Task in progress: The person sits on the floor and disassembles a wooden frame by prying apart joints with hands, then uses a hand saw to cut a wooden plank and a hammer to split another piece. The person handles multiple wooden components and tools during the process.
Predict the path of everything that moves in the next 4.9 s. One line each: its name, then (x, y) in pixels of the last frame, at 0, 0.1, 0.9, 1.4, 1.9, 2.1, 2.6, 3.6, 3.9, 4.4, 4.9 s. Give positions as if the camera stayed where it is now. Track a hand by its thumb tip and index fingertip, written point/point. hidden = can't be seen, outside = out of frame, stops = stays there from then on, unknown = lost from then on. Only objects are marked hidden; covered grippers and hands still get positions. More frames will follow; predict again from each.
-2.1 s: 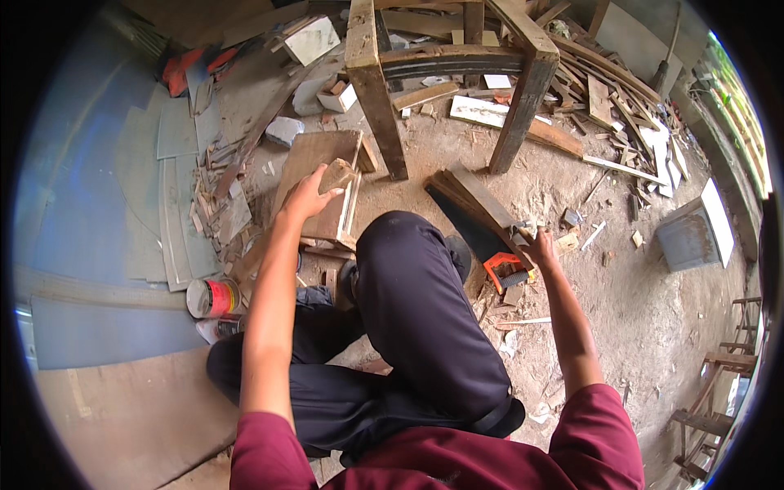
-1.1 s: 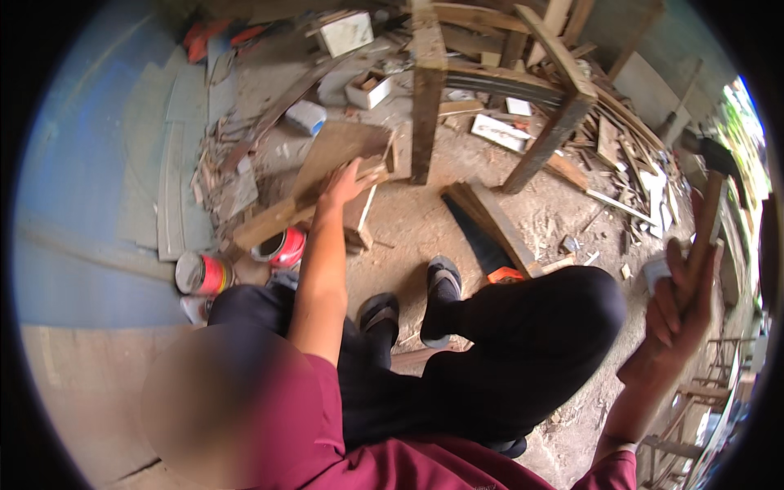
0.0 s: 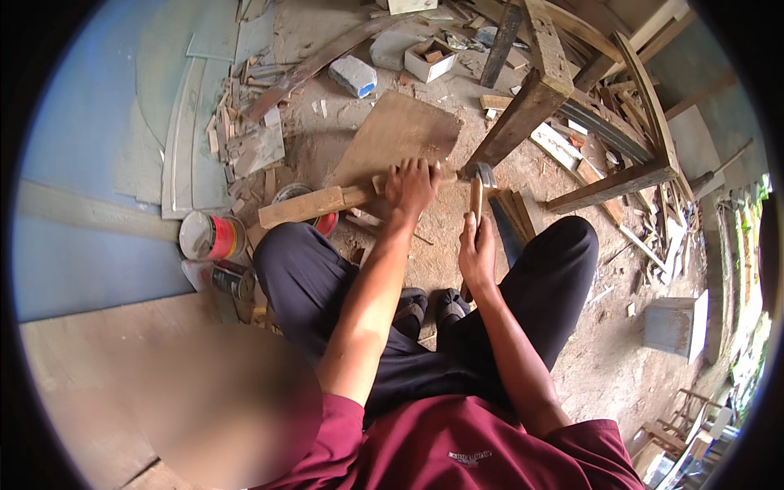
claw hammer with wooden handle: (475, 214) (473, 216) (488, 219) (479, 197) (501, 161) (487, 189) (487, 212) (486, 200) (493, 233) (499, 236) (493, 241)
wooden furniture leg: (355, 196) (354, 194) (361, 191) (356, 191) (356, 192) (361, 188) (360, 191) (358, 185) (349, 177) (365, 176) (339, 182)
left hand: (434, 170)/(421, 171) (435, 170)/(423, 170) (432, 165)/(424, 174) (430, 165)/(422, 175) (427, 165)/(419, 174) (433, 163)/(426, 172) (430, 164)/(423, 172) (425, 161)/(414, 170) (427, 157)/(412, 164) (423, 214)/(435, 181) (405, 205)/(414, 169)
right hand: (469, 217)/(468, 227) (468, 220)/(466, 230) (480, 224)/(484, 230) (471, 207)/(478, 215) (491, 172)/(493, 187) (481, 180)/(486, 194) (481, 199)/(489, 214) (487, 193)/(486, 209) (495, 225)/(482, 236) (496, 228)/(488, 239) (488, 234)/(482, 248)

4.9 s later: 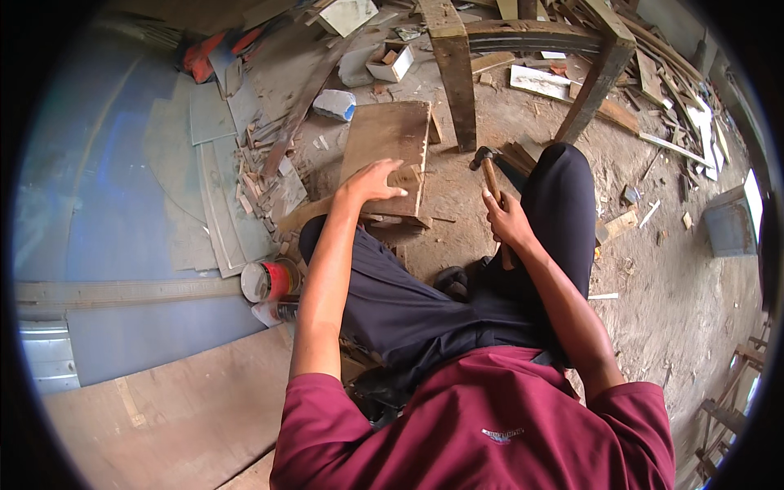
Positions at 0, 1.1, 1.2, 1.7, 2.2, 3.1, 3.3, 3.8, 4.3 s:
claw hammer with wooden handle: (495, 196) (451, 188) (453, 182) (444, 170) (442, 170) (449, 170) (454, 175) (451, 178) (443, 180)
wooden furniture leg: (343, 197) (347, 208) (348, 208) (352, 207) (352, 208) (355, 212) (357, 219) stops
left hand: (405, 194)/(403, 161) (419, 186)/(391, 172) (420, 185)/(391, 172) (421, 186)/(391, 172) (420, 183)/(390, 170) (419, 185)/(394, 174) (417, 186)/(392, 173) (427, 198)/(401, 170) (422, 194)/(397, 167)
right hand: (484, 191)/(490, 207) (449, 202)/(458, 193) (450, 200)/(459, 191) (443, 187)/(451, 180) (441, 182)/(449, 175) (449, 182)/(458, 182) (453, 190)/(462, 188) (452, 193)/(459, 186) (447, 197)/(452, 185)

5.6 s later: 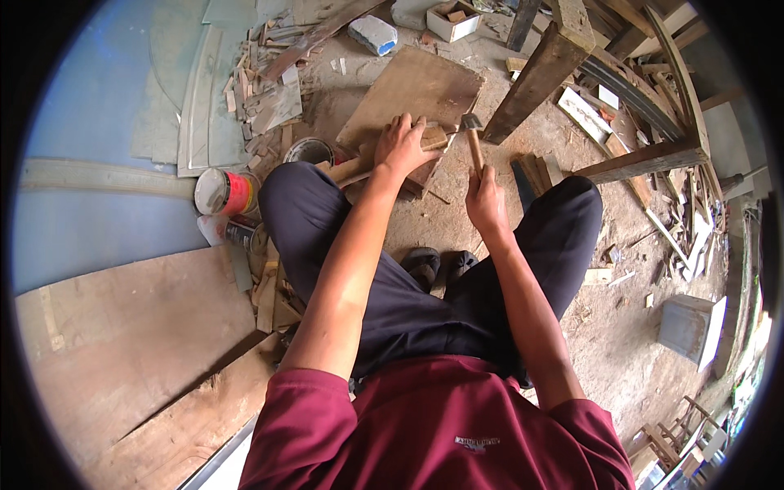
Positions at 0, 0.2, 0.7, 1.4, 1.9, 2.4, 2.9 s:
claw hammer with wooden handle: (477, 158) (482, 156) (472, 159) (497, 181) (544, 187) (592, 220) (575, 219)
wooden furniture leg: (358, 167) (354, 166) (355, 162) (400, 134) (477, 149) (507, 155) (492, 150)
left hand: (439, 158)/(421, 125) (438, 153)/(420, 121) (441, 149)/(418, 118) (436, 141)/(409, 106) (513, 155)/(482, 92) (522, 175)/(515, 128) (511, 171)/(502, 128)
right hand: (472, 175)/(480, 175) (474, 172)/(483, 174) (468, 174)/(476, 177) (497, 177)/(483, 183) (549, 191)/(530, 190) (593, 241)/(575, 243) (577, 246)/(570, 240)

